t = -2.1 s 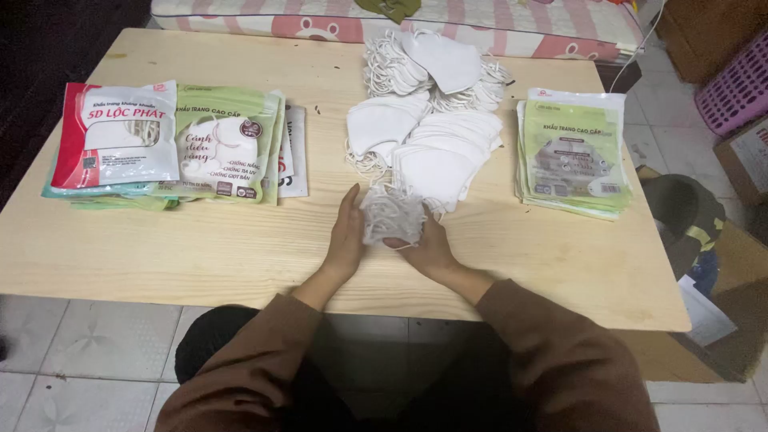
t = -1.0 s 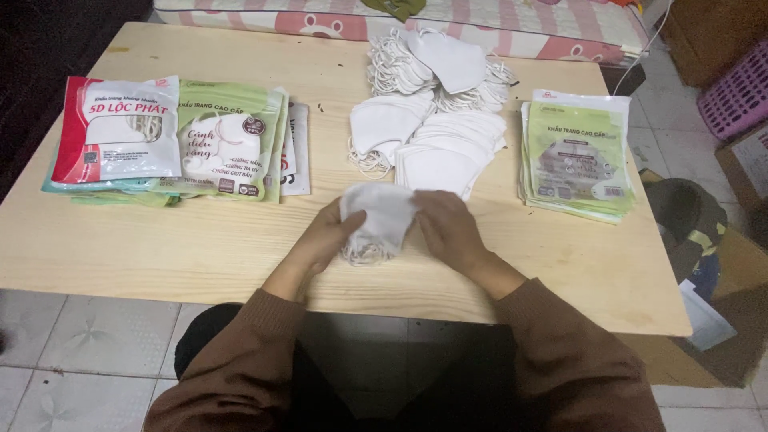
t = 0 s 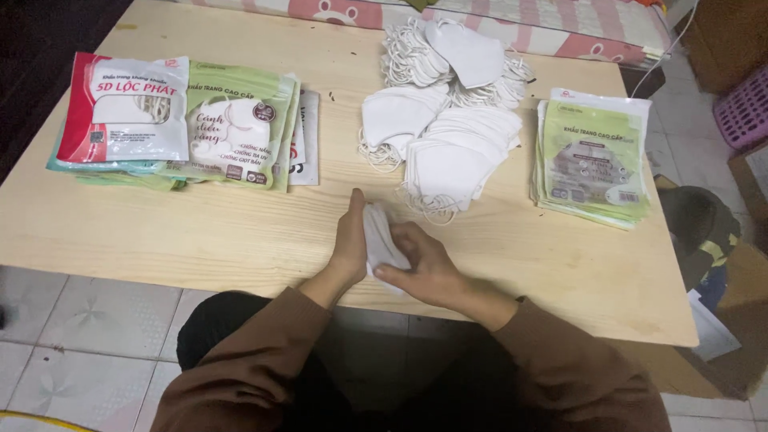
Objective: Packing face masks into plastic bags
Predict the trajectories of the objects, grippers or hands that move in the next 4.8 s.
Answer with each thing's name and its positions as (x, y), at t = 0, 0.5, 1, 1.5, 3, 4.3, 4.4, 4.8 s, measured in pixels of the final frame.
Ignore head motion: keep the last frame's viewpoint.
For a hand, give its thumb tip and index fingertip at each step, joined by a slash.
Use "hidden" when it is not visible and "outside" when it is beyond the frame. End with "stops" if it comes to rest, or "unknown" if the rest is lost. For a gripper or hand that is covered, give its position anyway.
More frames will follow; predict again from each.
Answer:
left hand: (359, 194)/(378, 207) (368, 192)/(387, 217) (368, 193)/(393, 217) stops
right hand: (370, 269)/(381, 234) (399, 258)/(398, 237) (413, 241)/(395, 232) (406, 239)/(403, 207) (411, 238)/(400, 216) (407, 241)/(401, 212) (403, 243)/(395, 219) (396, 252)/(399, 218)

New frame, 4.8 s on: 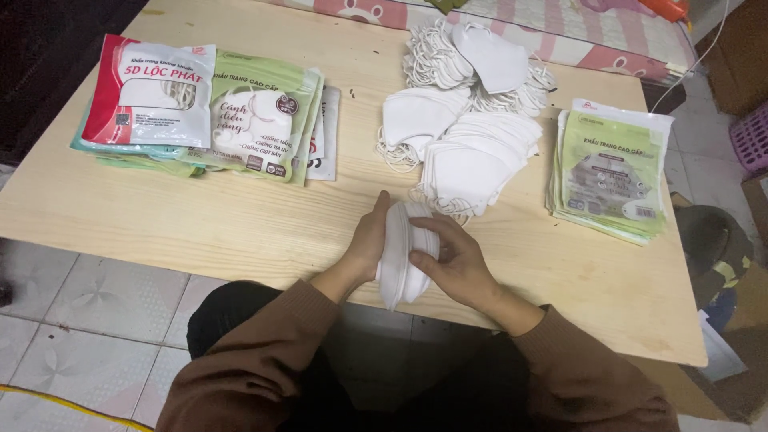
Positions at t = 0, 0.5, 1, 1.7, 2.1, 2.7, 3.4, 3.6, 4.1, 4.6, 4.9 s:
stack of white face masks: (404, 252) (404, 251) (404, 252) (406, 248) (410, 239) (420, 212) (356, 159) (333, 147) (310, 132) (288, 123) (394, 193)
green plastic mask bag: (613, 168) (613, 168) (613, 168) (613, 168) (613, 168) (613, 168) (613, 168) (606, 167) (593, 172) (394, 235) (390, 250)
left hand: (387, 193)/(409, 216) (385, 191)/(410, 216) (384, 191)/(407, 214) (386, 191)/(403, 211) (402, 190)/(389, 184) (409, 230)/(406, 212) (370, 183)/(363, 162) (350, 171)/(341, 153) (330, 163)/(322, 138) (310, 154)/(302, 143) (381, 220)/(379, 201)
right hand: (410, 253)/(415, 219) (416, 248)/(411, 226) (418, 244)/(415, 218) (422, 240)/(427, 197) (433, 235)/(434, 200) (442, 240)/(445, 204) (586, 224)/(586, 192) (593, 230)/(591, 210) (625, 200)/(628, 188) (368, 199)/(382, 160) (465, 170)/(420, 185)

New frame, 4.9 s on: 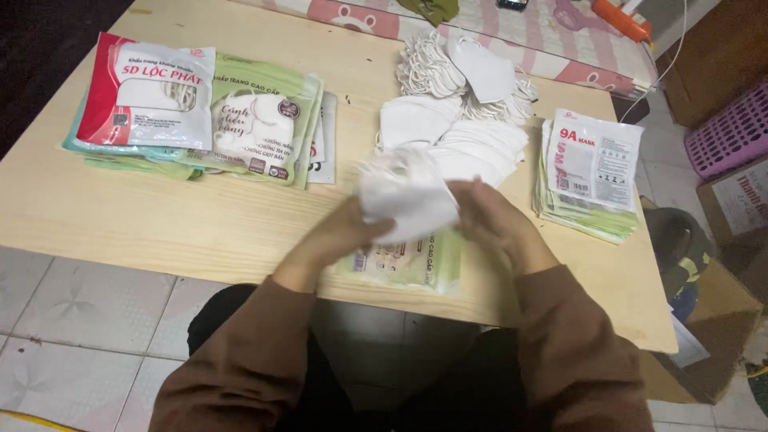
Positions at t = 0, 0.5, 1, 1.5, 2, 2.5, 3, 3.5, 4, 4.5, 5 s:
stack of white face masks: (406, 196) (506, 190) (504, 192) (496, 197) (495, 199) (496, 199) (496, 199) (467, 220) (422, 245) (420, 250) (404, 267)
green plastic mask bag: (402, 250) (414, 236) (397, 243) (364, 248) (350, 248) (350, 249) (364, 255) (362, 254) (361, 257) (370, 262) (381, 272)
left hand: (396, 221)/(389, 203) (450, 235)/(436, 205) (460, 263)/(422, 209) (438, 269)/(410, 226) (393, 272)/(393, 266) (392, 254)/(390, 257) (418, 265)/(394, 247) (408, 258)/(399, 242) (393, 250)/(385, 237) (404, 252)/(397, 226) (436, 276)/(436, 237)
right hand: (474, 174)/(428, 188) (501, 191)/(510, 163) (498, 202)/(511, 177) (491, 211)/(506, 180) (491, 208)/(507, 177) (491, 209)/(506, 179) (492, 208)/(507, 177) (466, 228)/(467, 194) (426, 253)/(419, 232) (421, 255)/(422, 237) (408, 278)/(397, 260)

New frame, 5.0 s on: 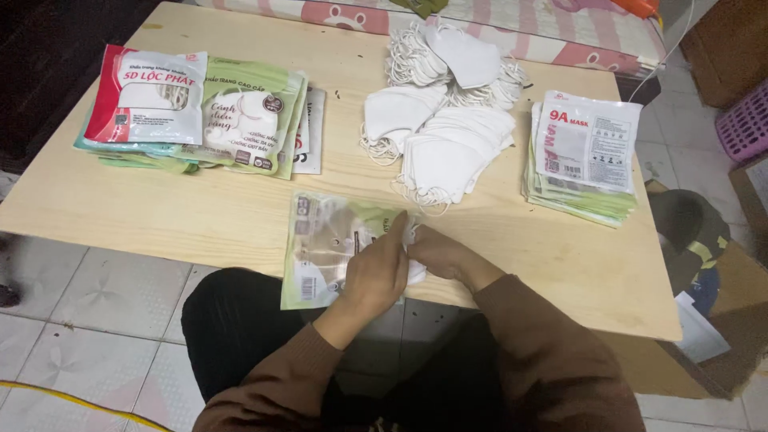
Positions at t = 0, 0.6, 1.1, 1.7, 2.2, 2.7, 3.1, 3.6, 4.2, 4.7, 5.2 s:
stack of white face masks: (382, 250) (354, 259) (379, 299) (401, 254) (408, 243) (417, 216) (244, 230) (130, 265) (129, 231) (121, 229) (121, 229)
green plastic mask bag: (346, 250) (361, 261) (388, 286) (403, 236) (416, 222) (428, 191) (249, 202) (124, 252) (126, 220) stops
left hand: (401, 254)/(403, 217) (414, 262)/(416, 228) (395, 255)/(387, 234) (362, 227)/(368, 226) (354, 219)/(349, 202) (392, 272)/(385, 241) (236, 221)/(237, 220) (116, 262)/(117, 293) (113, 231)/(107, 251) (116, 242)/(64, 246) (388, 187)/(388, 177)
right hand: (383, 260)/(376, 244) (402, 255)/(400, 247) (403, 274)/(389, 258) (419, 210)/(423, 196) (442, 201)/(446, 186) (468, 179)/(470, 168) (436, 193)/(425, 183) (380, 236)/(376, 219) (360, 257)/(360, 244) (436, 199)/(433, 184) (464, 178)/(474, 150)

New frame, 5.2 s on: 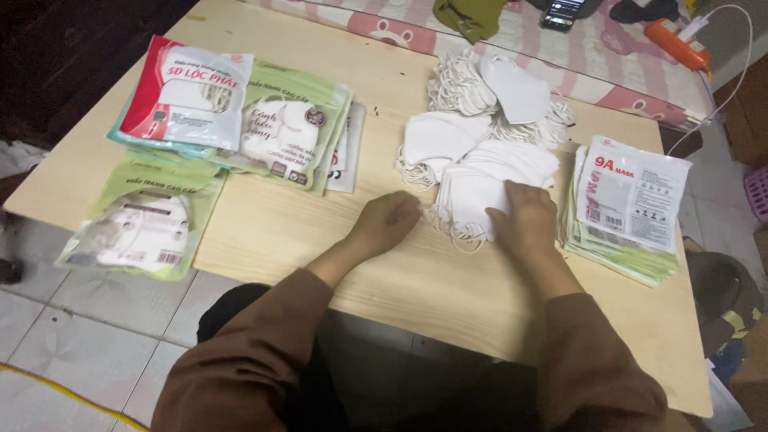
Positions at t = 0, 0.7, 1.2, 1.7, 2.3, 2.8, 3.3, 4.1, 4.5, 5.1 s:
white folded face mask: (472, 199) (472, 207) (419, 235) (413, 233) (411, 232) (410, 232) (402, 226) (417, 241) (412, 240) (403, 230)
white folded face mask: hidden hidden (469, 201) (469, 201) (469, 201) (470, 206) (445, 233) (418, 240) (413, 239) (404, 229)
left hand: (418, 213)/(418, 201) (413, 214)/(408, 201) (400, 211)/(411, 207) (400, 211)/(403, 204) (396, 207)/(404, 205) (396, 210)/(403, 207) (387, 202)/(398, 198) (403, 216)/(412, 209) (400, 213)/(408, 207) (389, 205)/(397, 199)
right hand: (495, 210)/(509, 183) (509, 202)/(510, 201) (475, 214)/(479, 202) (481, 208)/(496, 187) (513, 200)/(510, 191) (496, 213)/(500, 208) (466, 231)/(470, 209) (469, 213)/(476, 198) (491, 217)/(507, 192) (517, 198)/(523, 191)

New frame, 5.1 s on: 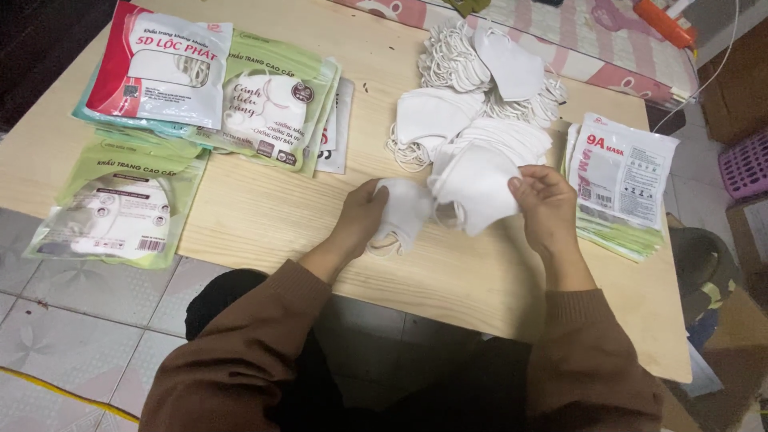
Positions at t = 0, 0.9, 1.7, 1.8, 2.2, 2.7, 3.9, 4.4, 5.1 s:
white folded face mask: (401, 215) (418, 225) (420, 229) (421, 228) (417, 227) (401, 218) (408, 214) (417, 218) (420, 218)
white folded face mask: (478, 192) (424, 224) (425, 227) (426, 227) (422, 226) (404, 215) (410, 212) hidden hidden
small bunch of white face masks: hidden (468, 174) (468, 174) (468, 174) (467, 181) (469, 195) (471, 195) (430, 216) (428, 216)
left hand: (386, 189)/(394, 183) (400, 195)/(407, 194) (405, 203)/(410, 194) (406, 204)/(410, 195) (401, 203)/(406, 194) (391, 195)/(392, 187) (385, 182)/(395, 183) (398, 181)/(406, 183) (399, 185)/(404, 185)
right hand: (516, 179)/(522, 173) (449, 208)/(450, 202) (456, 199)/(458, 194) (478, 193)/(489, 174) (489, 185)/(499, 173) (504, 183)/(506, 179) (489, 186)/(492, 181) (455, 202)/(456, 196) (461, 198)/(460, 195)

